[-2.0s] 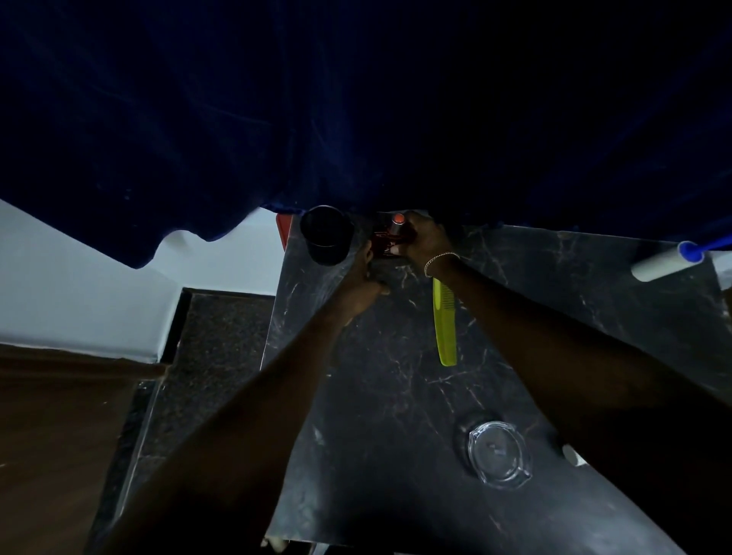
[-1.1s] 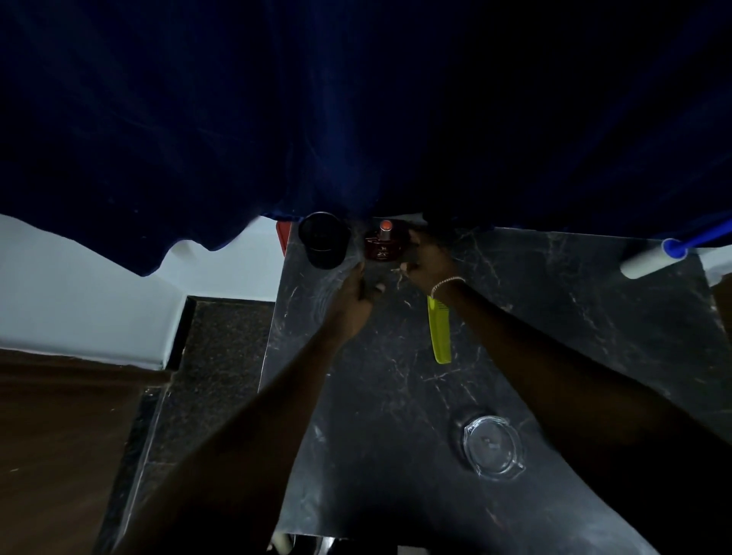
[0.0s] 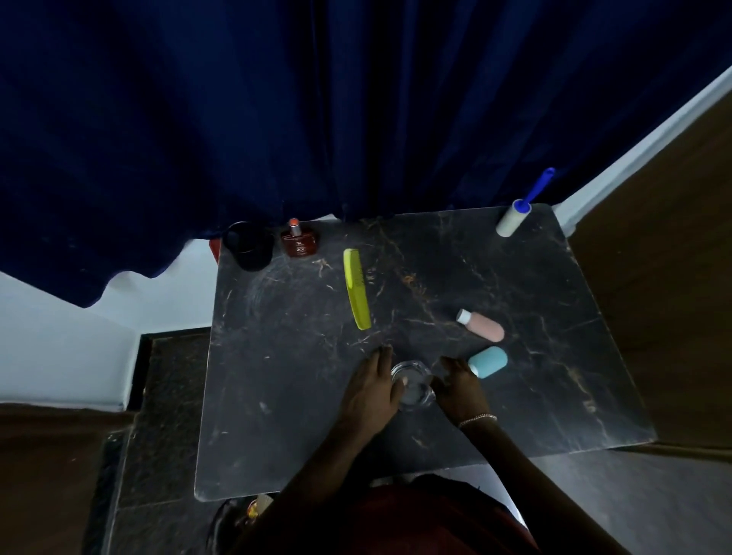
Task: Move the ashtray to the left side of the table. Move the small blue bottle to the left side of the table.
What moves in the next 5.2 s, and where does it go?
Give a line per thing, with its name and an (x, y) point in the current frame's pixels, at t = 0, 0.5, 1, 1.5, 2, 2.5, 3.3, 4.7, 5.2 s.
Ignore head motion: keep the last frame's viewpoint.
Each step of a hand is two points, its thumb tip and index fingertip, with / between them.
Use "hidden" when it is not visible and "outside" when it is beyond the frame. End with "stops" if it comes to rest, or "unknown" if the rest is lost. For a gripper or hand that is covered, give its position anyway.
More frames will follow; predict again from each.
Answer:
clear glass ashtray: (412, 385) (414, 386) (392, 381) (321, 348) (253, 316) (243, 301) stops
left hand: (402, 377)/(385, 346) (395, 394)/(386, 384) (378, 391)/(373, 394) (305, 369)/(306, 364) (238, 336)/(238, 332) (225, 315)/(228, 315) (243, 336)/(232, 320) (479, 368)/(462, 336) (487, 376)/(480, 351)
right hand: (434, 382)/(438, 363) (439, 384)/(431, 384) (419, 379)/(412, 375) (348, 346)/(341, 343) (273, 315)/(270, 311) (260, 301)/(258, 299) (266, 329)/(280, 303) (494, 357)/(507, 343) (495, 362)/(503, 358)

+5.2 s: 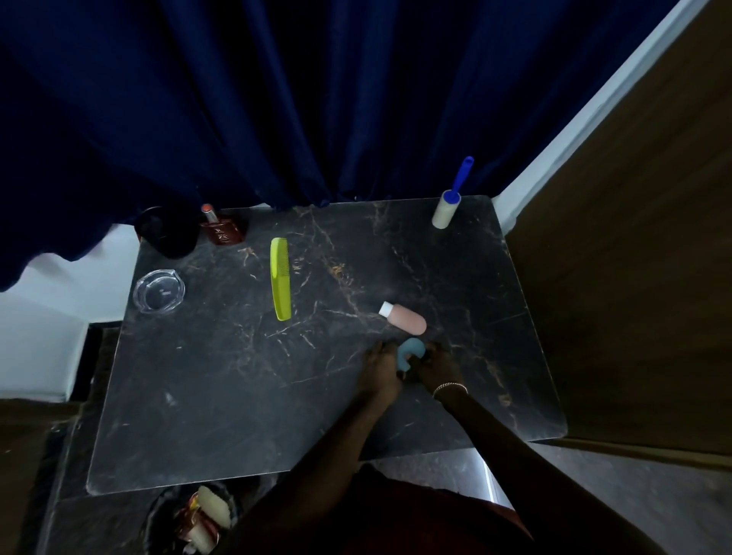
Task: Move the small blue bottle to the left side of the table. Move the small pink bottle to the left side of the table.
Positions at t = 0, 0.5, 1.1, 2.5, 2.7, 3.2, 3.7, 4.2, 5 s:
small blue bottle: (409, 354) (360, 340) (256, 305) (216, 270) stops
small pink bottle: (404, 318) (404, 318) (404, 318) (404, 318) (404, 318) (404, 318) (404, 318) (402, 318) (275, 301)
left hand: (399, 370)/(397, 344) (360, 362)/(351, 337) (252, 324)/(242, 304) (204, 299)/(198, 269) (198, 318)/(195, 285) (280, 365)/(272, 326) (383, 351)/(370, 309) (389, 350)/(373, 305) (277, 315)/(269, 302)
right hand: (408, 355)/(421, 352) (365, 352)/(372, 345) (251, 323)/(263, 310) (223, 288)/(225, 258) (230, 303)/(239, 271) (305, 362)/(319, 321) (401, 337)/(419, 306) (411, 334)/(417, 313) (282, 311)/(274, 274)

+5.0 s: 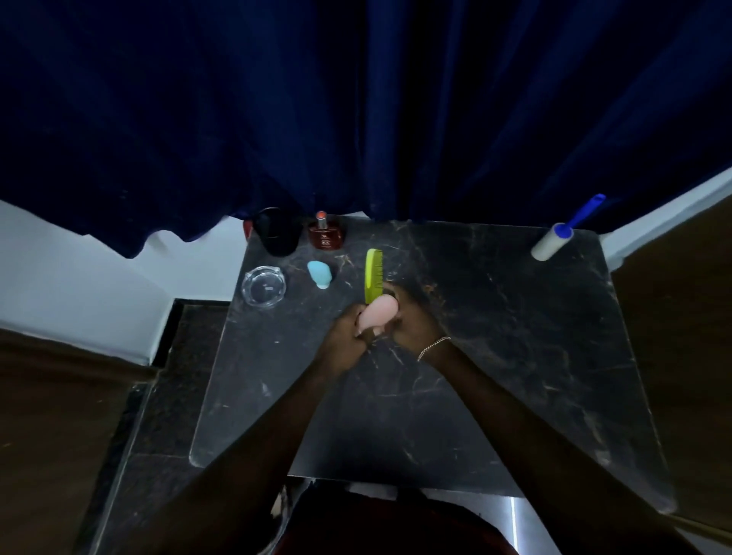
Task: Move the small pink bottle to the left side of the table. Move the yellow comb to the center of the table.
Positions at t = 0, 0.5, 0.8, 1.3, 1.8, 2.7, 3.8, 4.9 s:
small pink bottle: (377, 314) (321, 310) (311, 308) stops
yellow comb: (373, 283) (373, 283) (373, 283) (373, 283) (372, 285) (402, 299) (395, 290) (369, 281)
left hand: (381, 329)/(372, 314) (319, 327)/(316, 316) (306, 326)/(305, 309) (304, 331)/(305, 311) (301, 347)/(295, 330) (364, 361)/(359, 332) (399, 325)/(383, 314) (381, 314)/(368, 309)
right hand: (388, 326)/(383, 289) (324, 311)/(319, 300) (306, 304)/(307, 302) (308, 312)/(309, 303) (352, 303)/(364, 291) (406, 332)/(412, 327) (404, 276)/(420, 246) (393, 286)/(402, 256)

